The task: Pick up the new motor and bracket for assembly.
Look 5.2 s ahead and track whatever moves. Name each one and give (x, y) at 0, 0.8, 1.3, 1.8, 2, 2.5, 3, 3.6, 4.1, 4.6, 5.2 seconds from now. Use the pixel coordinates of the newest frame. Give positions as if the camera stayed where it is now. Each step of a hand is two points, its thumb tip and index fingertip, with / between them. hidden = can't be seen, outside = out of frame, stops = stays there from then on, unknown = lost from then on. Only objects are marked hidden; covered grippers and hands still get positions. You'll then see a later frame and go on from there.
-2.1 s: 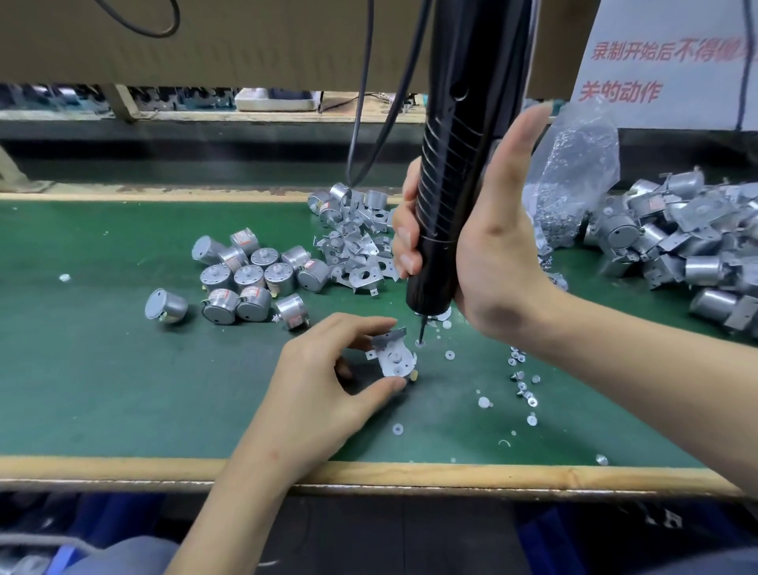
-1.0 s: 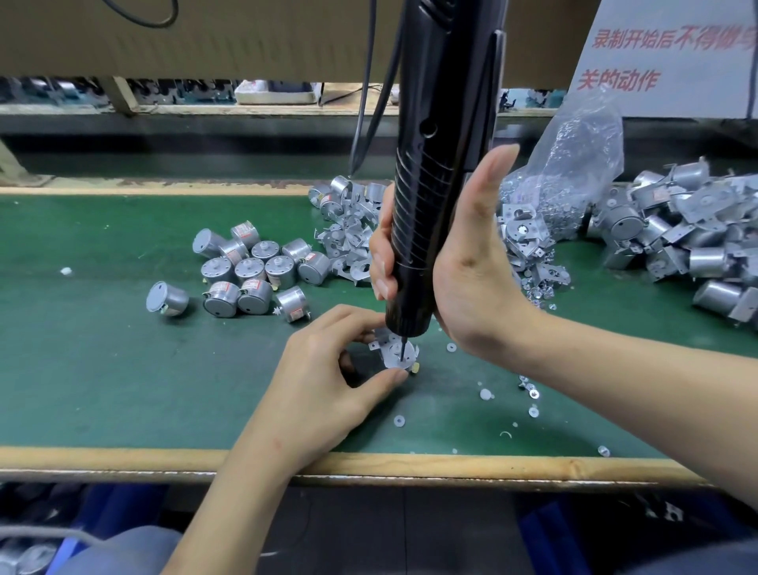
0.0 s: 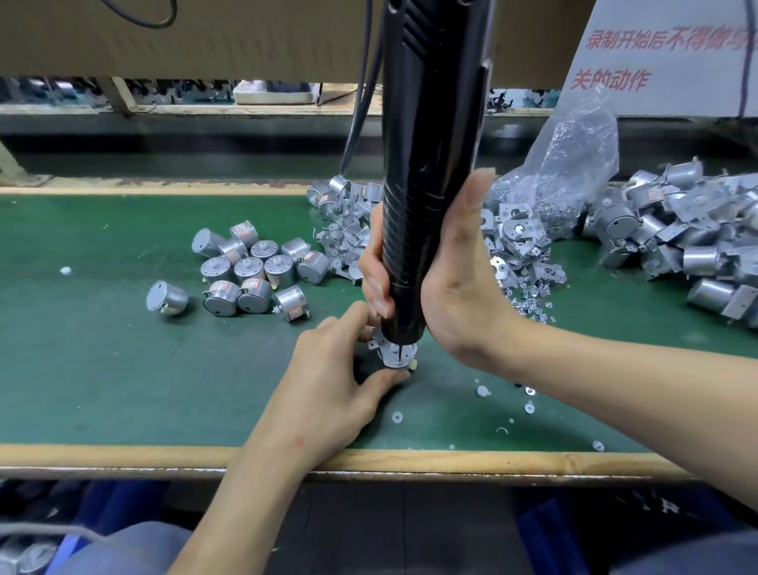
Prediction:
black electric screwdriver: (424, 172) (533, 153) (588, 179) (581, 189) (578, 188) (574, 188) (487, 167) (427, 163) (416, 167) (394, 170) (425, 137)
left hand: (408, 373)/(387, 346) (414, 366)/(401, 327) (408, 353)/(399, 329) (415, 376)/(399, 327) (414, 375)/(400, 327) (411, 379)/(398, 325) (407, 377)/(396, 330) (413, 375)/(397, 328) stops
right hand: (452, 166)/(369, 258) (586, 122)/(473, 209) (630, 168)/(523, 253) (617, 182)/(516, 263) (614, 184)/(512, 263) (613, 185)/(507, 265) (538, 134)/(427, 219) (477, 138)/(379, 214) (487, 130)/(369, 221) (448, 144)/(361, 236) (398, 162)/(382, 220)

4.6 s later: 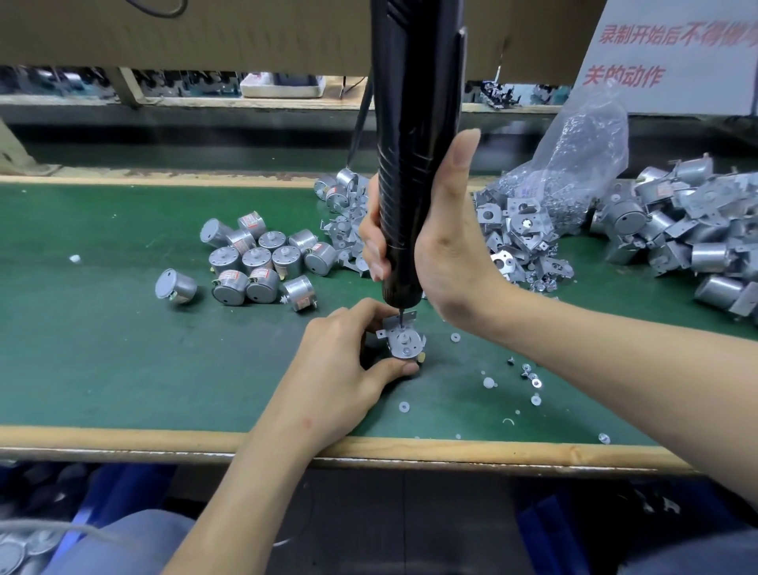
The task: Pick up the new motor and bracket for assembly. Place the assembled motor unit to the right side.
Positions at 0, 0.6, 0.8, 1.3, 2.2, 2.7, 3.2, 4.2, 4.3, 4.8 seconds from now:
black electric screwdriver: (412, 152) (445, 119) (460, 71) (625, 22) (625, 22) (481, 55) (592, 111) (586, 184) (590, 182) (582, 186)
silver motor with bracket: (404, 341) (405, 341) (404, 341) (531, 253) hidden hidden hidden hidden hidden hidden
silver cylindrical motor: (300, 293) (300, 293) (300, 293) (325, 296) (375, 301) (420, 322) (443, 323) (433, 324) (433, 325) (437, 329)
left hand: (420, 364)/(402, 321) (422, 363)/(407, 321) (424, 366)/(411, 319) (365, 294)/(338, 250) (372, 311)/(366, 278) (428, 321)/(419, 302) (446, 337)/(445, 299) (450, 330)/(438, 307) (450, 333)/(436, 308) (460, 340)/(433, 302)
right hand: (464, 130)/(373, 224) (412, 149)/(393, 210) (390, 209)/(432, 255) (514, 258)/(512, 249) (591, 145)/(609, 187) (416, 158)/(405, 135) (625, 65)/(511, 179) (605, 138)/(512, 234) (611, 136)/(514, 231) (603, 141)/(507, 238)

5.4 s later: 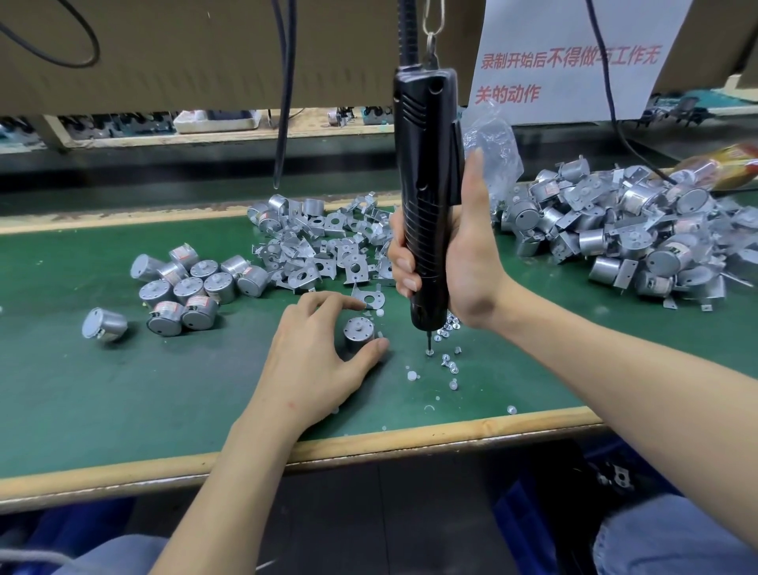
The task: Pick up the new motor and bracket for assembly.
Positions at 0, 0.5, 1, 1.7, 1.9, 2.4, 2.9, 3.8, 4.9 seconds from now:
black electric screwdriver: (428, 198) (420, 173) (395, 151) (370, 153) (366, 159) (364, 168) (361, 173) (360, 169) (456, 193)
flat metal bracket: (368, 298) (352, 304) (358, 299) (355, 323) (356, 326) stops
left hand: (386, 339)/(364, 304) (383, 337)/(340, 288) (367, 349)/(355, 285) (355, 341)/(352, 308) (357, 346)/(356, 314) (358, 350)/(359, 311) (367, 361)/(357, 316) (373, 356)/(349, 322) (362, 336)/(355, 323)
right hand: (464, 157)/(399, 242) (460, 133)/(391, 226) (433, 112)/(367, 205) (406, 89)/(332, 188) (400, 93)/(325, 194) (398, 121)/(327, 215) (397, 128)/(325, 223) (401, 135)/(324, 225) (497, 158)/(421, 247)

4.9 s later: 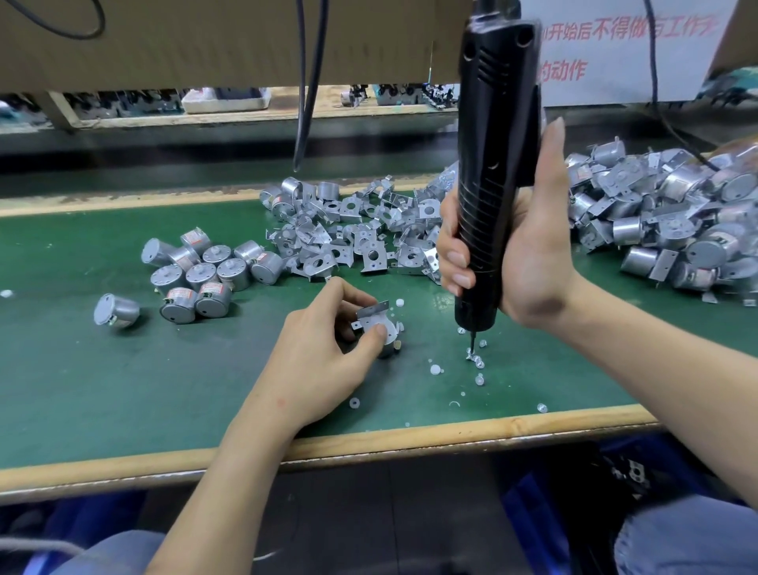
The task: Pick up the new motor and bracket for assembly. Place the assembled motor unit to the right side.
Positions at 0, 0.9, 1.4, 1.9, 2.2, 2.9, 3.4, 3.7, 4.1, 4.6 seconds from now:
black electric screwdriver: (489, 175) (484, 181) (432, 139) (388, 141) (385, 145) (383, 133) (381, 82) (412, 68) stops
silver cylindrical motor: (378, 334) (379, 333) (380, 331) (380, 330) (379, 331) (381, 331) (383, 332) (382, 320) (467, 297) outside
flat metal bracket: (375, 322) (377, 324) (377, 322) (377, 322) (376, 323) (378, 324) (381, 325) (378, 315) (461, 292) outside
left hand: (382, 327)/(375, 313) (401, 350)/(376, 310) (399, 352)/(383, 312) (399, 350)/(378, 308) (400, 348)/(379, 308) (400, 349)/(376, 307) (399, 354)/(382, 313) (394, 341)/(382, 296) (393, 335)/(366, 274) (371, 319)/(348, 289)
right hand: (542, 135)/(454, 234) (534, 147)/(446, 240) (489, 87)/(386, 178) (436, 90)/(342, 180) (422, 103)/(340, 186) (421, 116)/(347, 201) (330, 200)/(355, 230) (367, 286)/(386, 304) (458, 285)/(454, 293) (731, 287)/(621, 276)

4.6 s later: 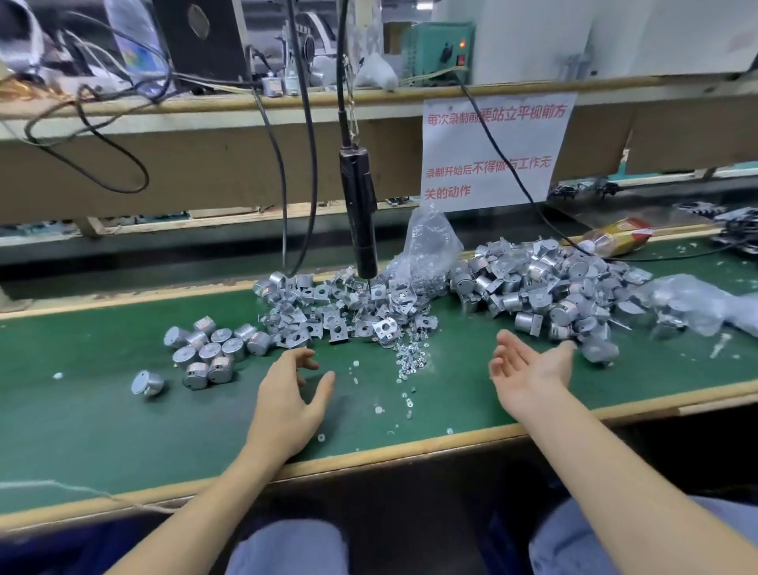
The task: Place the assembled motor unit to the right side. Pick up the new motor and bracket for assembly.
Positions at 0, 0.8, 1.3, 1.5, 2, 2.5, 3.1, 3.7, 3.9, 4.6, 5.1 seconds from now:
black electric screwdriver: (360, 213) (322, 246) (362, 252) (396, 259) (417, 276) (413, 279) (403, 274) (406, 272) (402, 275) (385, 262) (363, 250)
silver cylindrical motor: (220, 369) (220, 369) (220, 369) (223, 366) (231, 374) (270, 379) (329, 369) stops
silver cylindrical motor: (195, 375) (195, 375) hidden hidden hidden (209, 375) (218, 379) stops
left hand: (331, 377)/(315, 356) (295, 361)/(295, 354) (226, 375)/(201, 362) (232, 375)/(211, 364) (245, 381)/(224, 374) (284, 385)/(275, 373) (345, 379)/(332, 355) (346, 376)/(334, 359) (345, 376)/(333, 359) (302, 345)/(294, 331) (303, 344)/(300, 322)
right hand: (562, 339)/(497, 335) (310, 255)/(321, 253) (331, 254)/(334, 268) (384, 254)/(361, 278) (425, 276)/(381, 301) (422, 281)/(379, 305) (410, 281)/(368, 305) (412, 282)/(367, 303) (407, 282)/(365, 306) (384, 273)/(352, 296) (359, 260)/(332, 286)

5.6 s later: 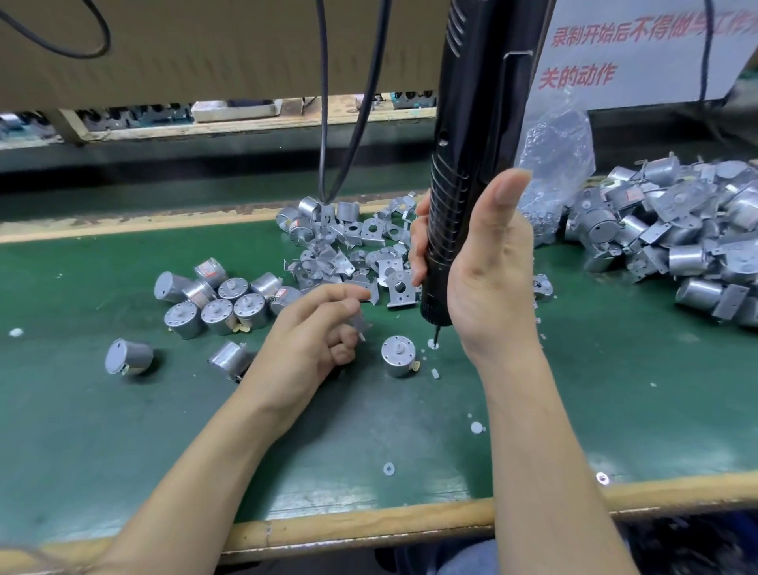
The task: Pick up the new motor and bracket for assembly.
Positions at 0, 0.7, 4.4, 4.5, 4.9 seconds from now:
black electric screwdriver: (471, 160) (464, 161) hidden (434, 177) (541, 165)
flat metal bracket: (354, 320) (346, 326) (396, 350) (396, 349) (405, 333)
left hand: (357, 307)/(372, 296) (340, 330)/(353, 293) (411, 369)/(392, 337) (412, 370)/(391, 337) (417, 360)/(404, 316)

